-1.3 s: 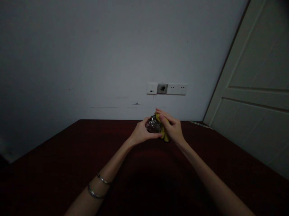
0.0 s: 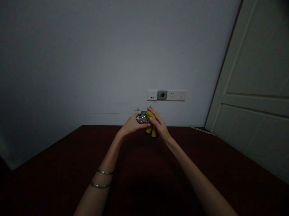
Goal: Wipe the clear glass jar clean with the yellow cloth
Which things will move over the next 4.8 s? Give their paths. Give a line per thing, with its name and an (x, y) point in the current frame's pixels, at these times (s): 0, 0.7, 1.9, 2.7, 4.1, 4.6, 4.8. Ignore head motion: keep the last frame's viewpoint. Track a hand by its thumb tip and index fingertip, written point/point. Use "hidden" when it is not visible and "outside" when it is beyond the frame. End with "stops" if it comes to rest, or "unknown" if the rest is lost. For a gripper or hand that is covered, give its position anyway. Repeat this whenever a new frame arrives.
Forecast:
clear glass jar: (143, 118) (149, 120) (144, 121) (145, 123) (147, 123) stops
yellow cloth: (152, 124) (159, 121) (154, 119) (154, 120) (156, 128) (157, 128) (157, 126)
left hand: (149, 125)/(146, 116) (155, 127)/(153, 123) (154, 132)/(149, 115) (154, 132)/(151, 117) (153, 134)/(151, 118) (153, 133)/(151, 119) (152, 130)/(151, 120)
right hand: (150, 118)/(146, 109) (150, 127)/(153, 109) (151, 123)/(146, 116) (150, 121)/(145, 115) (156, 117)/(151, 112) (156, 117)/(151, 112) (153, 121)/(151, 110)

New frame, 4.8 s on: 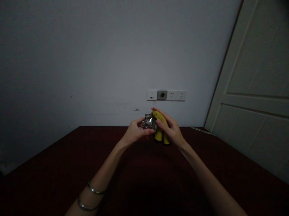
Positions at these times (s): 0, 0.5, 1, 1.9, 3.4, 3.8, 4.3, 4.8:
clear glass jar: (149, 122) (149, 125) (149, 124) (151, 128) (149, 124) (149, 124) (151, 125) (150, 127)
left hand: (156, 131)/(153, 120) (152, 127)/(153, 128) (156, 136)/(153, 122) (157, 143)/(154, 119) (156, 136)/(153, 122) (156, 134)/(153, 123) (157, 134)/(153, 125) (157, 137)/(153, 127)
right hand: (156, 121)/(153, 109) (148, 137)/(152, 110) (151, 125)/(153, 111) (157, 118)/(151, 115) (154, 126)/(149, 121) (153, 123)/(148, 118) (153, 120)/(149, 116) (153, 121)/(148, 117)

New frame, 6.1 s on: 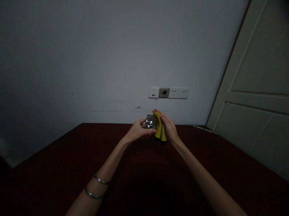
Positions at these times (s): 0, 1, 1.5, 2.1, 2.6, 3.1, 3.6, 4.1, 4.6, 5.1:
yellow cloth: (160, 127) (160, 126) (158, 127) (152, 121) (152, 121) (160, 129) stops
left hand: (156, 131)/(154, 123) (155, 137)/(155, 128) (156, 133)/(151, 121) (155, 135)/(152, 115) (154, 135)/(152, 115) (159, 140)/(153, 117) (158, 134)/(153, 120) (161, 136)/(153, 117) (159, 137)/(153, 117) (159, 139)/(155, 117)
right hand: (162, 114)/(154, 111) (151, 123)/(154, 111) (150, 121)/(153, 111) (150, 128)/(144, 120) (149, 129)/(143, 122) (157, 117)/(152, 114) (157, 118)/(152, 113) (158, 116)/(153, 113) (156, 119)/(151, 115) (156, 119)/(151, 116)

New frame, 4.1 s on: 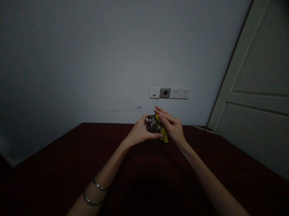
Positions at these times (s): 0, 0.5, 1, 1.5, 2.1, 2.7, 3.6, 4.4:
yellow cloth: (163, 129) (163, 128) (163, 129) (165, 127) (161, 123) (163, 124) (155, 120) (160, 125)
left hand: (162, 136)/(155, 117) (161, 137)/(155, 117) (161, 139)/(156, 117) (160, 130)/(156, 121) (160, 124)/(156, 127) (158, 137)/(155, 117) (158, 135)/(153, 113) (158, 138)/(156, 117)
right hand: (159, 116)/(154, 113) (157, 119)/(153, 115) (158, 119)/(153, 116) (162, 125)/(156, 110) (152, 134)/(154, 109) (154, 124)/(157, 108) (152, 127)/(145, 119) (155, 118)/(150, 114)

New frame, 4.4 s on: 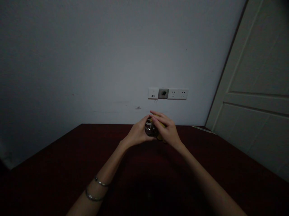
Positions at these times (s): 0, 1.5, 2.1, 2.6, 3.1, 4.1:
yellow cloth: (158, 126) (158, 120) (157, 122) (158, 124) (160, 130) (158, 123)
right hand: (154, 119)/(148, 115) (156, 123)/(151, 117) (153, 123)/(147, 118) (153, 120)/(147, 116) (157, 118)/(152, 115) (155, 124)/(150, 121)

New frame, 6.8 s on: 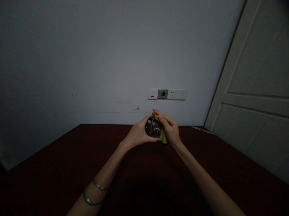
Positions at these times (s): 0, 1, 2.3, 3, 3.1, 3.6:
clear glass jar: (154, 126) (148, 123) (150, 123) (151, 123) (150, 122) (155, 122)
yellow cloth: (162, 128) (155, 120) (160, 122) (163, 129) (162, 126) (165, 125)
left hand: (161, 141)/(156, 117) (156, 132)/(150, 115) (161, 135)/(154, 117) (158, 133)/(155, 122) (156, 128)/(154, 123) (154, 130)/(153, 120)
right hand: (159, 117)/(154, 113) (152, 124)/(146, 117) (158, 122)/(152, 117) (160, 120)/(154, 109) (153, 133)/(154, 109) (153, 130)/(158, 107)

